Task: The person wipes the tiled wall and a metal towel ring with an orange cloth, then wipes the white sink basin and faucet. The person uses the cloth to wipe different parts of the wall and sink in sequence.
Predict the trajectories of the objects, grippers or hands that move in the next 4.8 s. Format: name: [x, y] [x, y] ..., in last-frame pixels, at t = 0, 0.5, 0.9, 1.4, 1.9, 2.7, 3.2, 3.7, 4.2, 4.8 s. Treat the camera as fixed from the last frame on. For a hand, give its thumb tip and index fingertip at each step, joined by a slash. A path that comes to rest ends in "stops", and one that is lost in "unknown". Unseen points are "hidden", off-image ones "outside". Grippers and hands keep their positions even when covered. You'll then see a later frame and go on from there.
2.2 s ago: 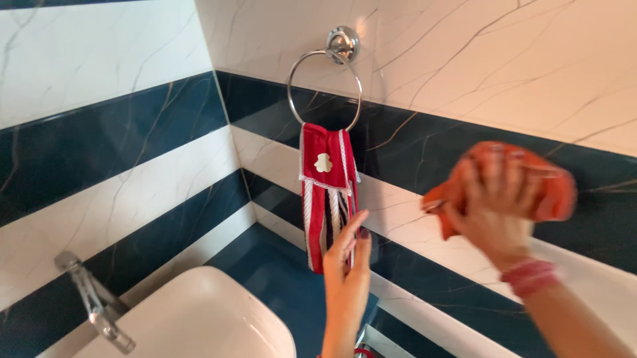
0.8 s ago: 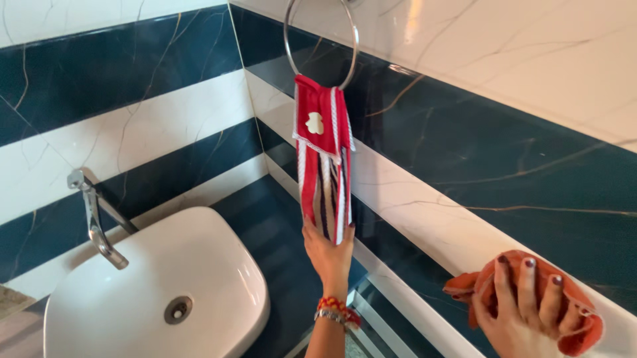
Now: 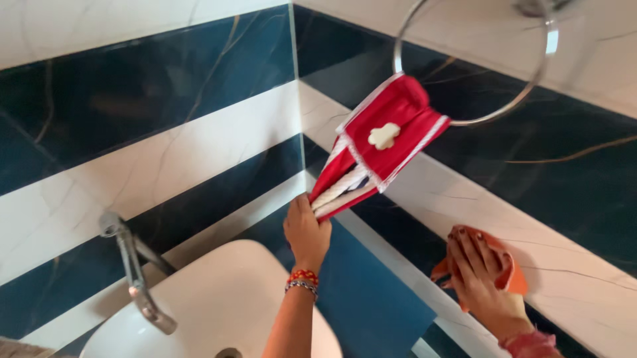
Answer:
orange cloth: [485, 264] [416, 199] [389, 191] [383, 208] [455, 275] [373, 237] [371, 228] [370, 218] [416, 253] [471, 224]
red striped hand towel: [366, 159] [351, 160] [349, 154] [354, 163] [358, 166] [357, 156] [341, 148] [338, 147] [341, 161] [344, 170]
metal towel ring: [474, 50] [437, 57] [391, 65] [417, 66] [423, 63] [327, 41] [361, 9] [434, 36] [440, 57] [466, 64]
left hand: [323, 216]/[311, 197] [278, 207]/[272, 183] [277, 215]/[267, 189] [280, 223]/[273, 196] [291, 228]/[284, 202] [256, 216]/[245, 189] [236, 184]/[223, 154] [247, 181]/[241, 158] [257, 221]/[254, 197] [264, 238]/[257, 210]
right hand: [453, 278]/[448, 246] [397, 218]/[385, 185] [367, 198]/[364, 184] [368, 219]/[362, 213] [441, 279]/[431, 252] [359, 217]/[356, 205] [335, 162]/[334, 157] [359, 219]/[357, 217] [398, 263]/[392, 257] [457, 249]/[439, 223]

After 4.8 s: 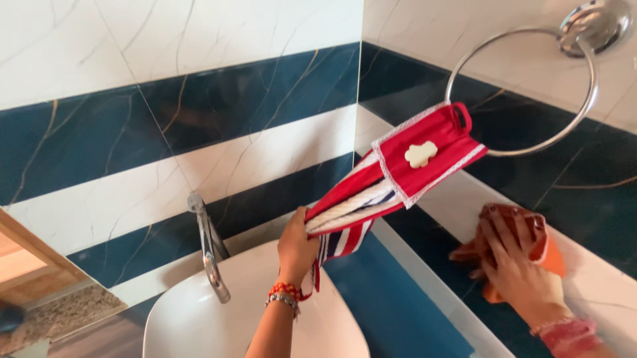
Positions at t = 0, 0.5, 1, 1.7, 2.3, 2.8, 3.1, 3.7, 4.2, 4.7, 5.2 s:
orange cloth: [513, 249] [444, 193] [427, 213] [490, 283] [548, 327] [561, 344] [582, 355] [481, 329] [365, 328] [357, 357] [330, 304]
red striped hand towel: [388, 184] [390, 194] [392, 186] [426, 205] [465, 216] [475, 220] [470, 223] [476, 222] [446, 273] stops
metal towel ring: [522, 92] [500, 99] [489, 100] [503, 97] [540, 101] [545, 100] [543, 106] [542, 106] hidden hidden hidden
left hand: [311, 235]/[307, 209] [312, 241]/[310, 219] [317, 232]/[313, 215] [360, 274]/[357, 250] [436, 308]/[409, 260] [462, 344]/[434, 277] [467, 336]/[438, 275] [427, 317]/[402, 263] [307, 313]/[291, 289] outside outside
right hand: [497, 272]/[480, 244] [418, 196]/[409, 173] [408, 224]/[405, 204] [470, 307]/[464, 268] [519, 333]/[521, 301] [520, 341]/[522, 311] [527, 354]/[537, 328] [503, 339]/[507, 304] [375, 321]/[371, 289] [357, 346]/[368, 316] [324, 287]/[326, 287]

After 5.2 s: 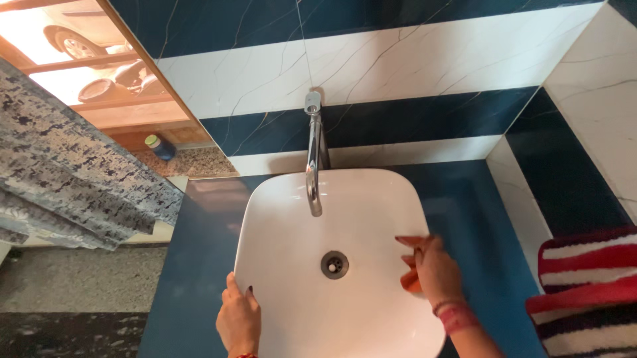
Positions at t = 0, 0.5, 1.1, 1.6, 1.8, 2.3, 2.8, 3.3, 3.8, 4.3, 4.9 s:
orange cloth: [416, 263] [401, 198] [418, 257] [435, 307] [414, 332] [310, 339] [380, 328] [280, 303] [274, 315] [266, 211] [272, 294]
left hand: [249, 291]/[229, 274] [254, 295]/[236, 277] [252, 292]/[235, 272] [250, 281]/[238, 265] [250, 280]/[239, 265] [251, 281]/[240, 266] [249, 276]/[239, 265] [239, 272]/[243, 266] [246, 260]/[249, 246] [244, 255]/[247, 242] [246, 231]/[251, 220]
right hand: [416, 243]/[417, 243] [398, 186]/[395, 187] [412, 249]/[421, 223] [398, 327]/[413, 301] [371, 353]/[371, 336] [316, 348]/[303, 343] [381, 338]/[383, 331] [268, 295]/[272, 282] [281, 322]/[269, 293] [268, 222]/[269, 199] [265, 272]/[262, 268]

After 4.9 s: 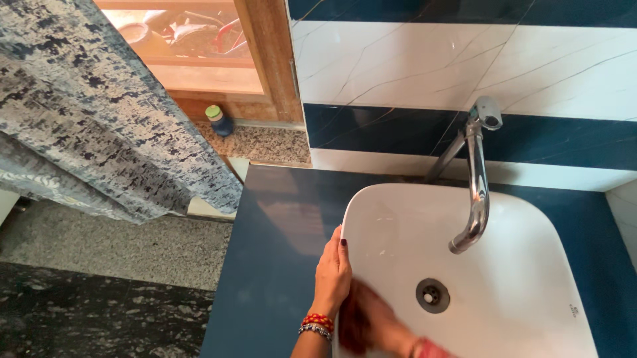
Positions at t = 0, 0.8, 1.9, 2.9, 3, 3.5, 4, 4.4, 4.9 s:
orange cloth: [354, 316] [381, 323] [367, 271] [427, 206] [370, 208] [453, 218] [423, 230] [412, 239] [466, 254]
left hand: [341, 240]/[339, 225] [345, 239]/[338, 223] [349, 242]/[338, 224] [347, 245]/[337, 226] [347, 245]/[337, 226] [345, 246]/[337, 227] [343, 245]/[335, 227] [342, 245]/[333, 228] [347, 271]/[336, 244]
right hand: [348, 288]/[340, 281] [375, 353]/[369, 340] [367, 288]/[354, 270] [419, 210]/[426, 200] [377, 213]/[375, 204] [457, 228]/[454, 217] [424, 238]/[414, 236] [418, 250]/[417, 240] [463, 252]/[460, 244]

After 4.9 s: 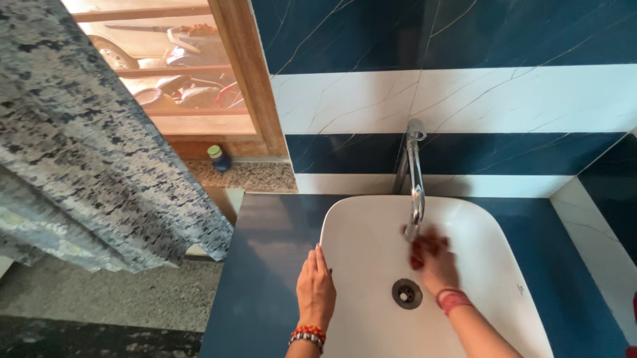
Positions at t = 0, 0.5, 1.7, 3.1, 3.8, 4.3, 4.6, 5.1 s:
orange cloth: [428, 249] [361, 265] [442, 266] [393, 338] [375, 333] [472, 279] [469, 276] [467, 343]
left hand: [327, 268]/[315, 245] [321, 306]/[310, 281] [320, 307]/[310, 281] [338, 309]/[332, 287] [338, 307]/[331, 296] [337, 306]/[332, 302] [338, 308]/[334, 306] [341, 309]/[337, 307]
right hand: [424, 246]/[422, 241] [370, 282]/[358, 269] [439, 276]/[443, 272] [401, 352]/[390, 340] [394, 341]/[381, 332] [463, 288]/[457, 273] [470, 307]/[461, 272] [474, 355]/[472, 345]

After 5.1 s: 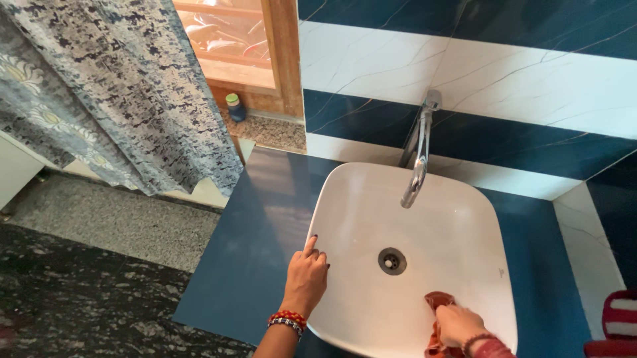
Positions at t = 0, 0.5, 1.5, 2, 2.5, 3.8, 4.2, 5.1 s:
orange cloth: [439, 320] [453, 227] [319, 312] [425, 305] [407, 279] [411, 296] [335, 308] [370, 344]
right hand: [443, 331]/[443, 323] [452, 250]/[447, 231] [312, 316]/[316, 310] [432, 313]/[425, 310] [415, 287]/[411, 271] [396, 297]/[415, 288] [332, 316]/[333, 310] [374, 344]/[374, 337]

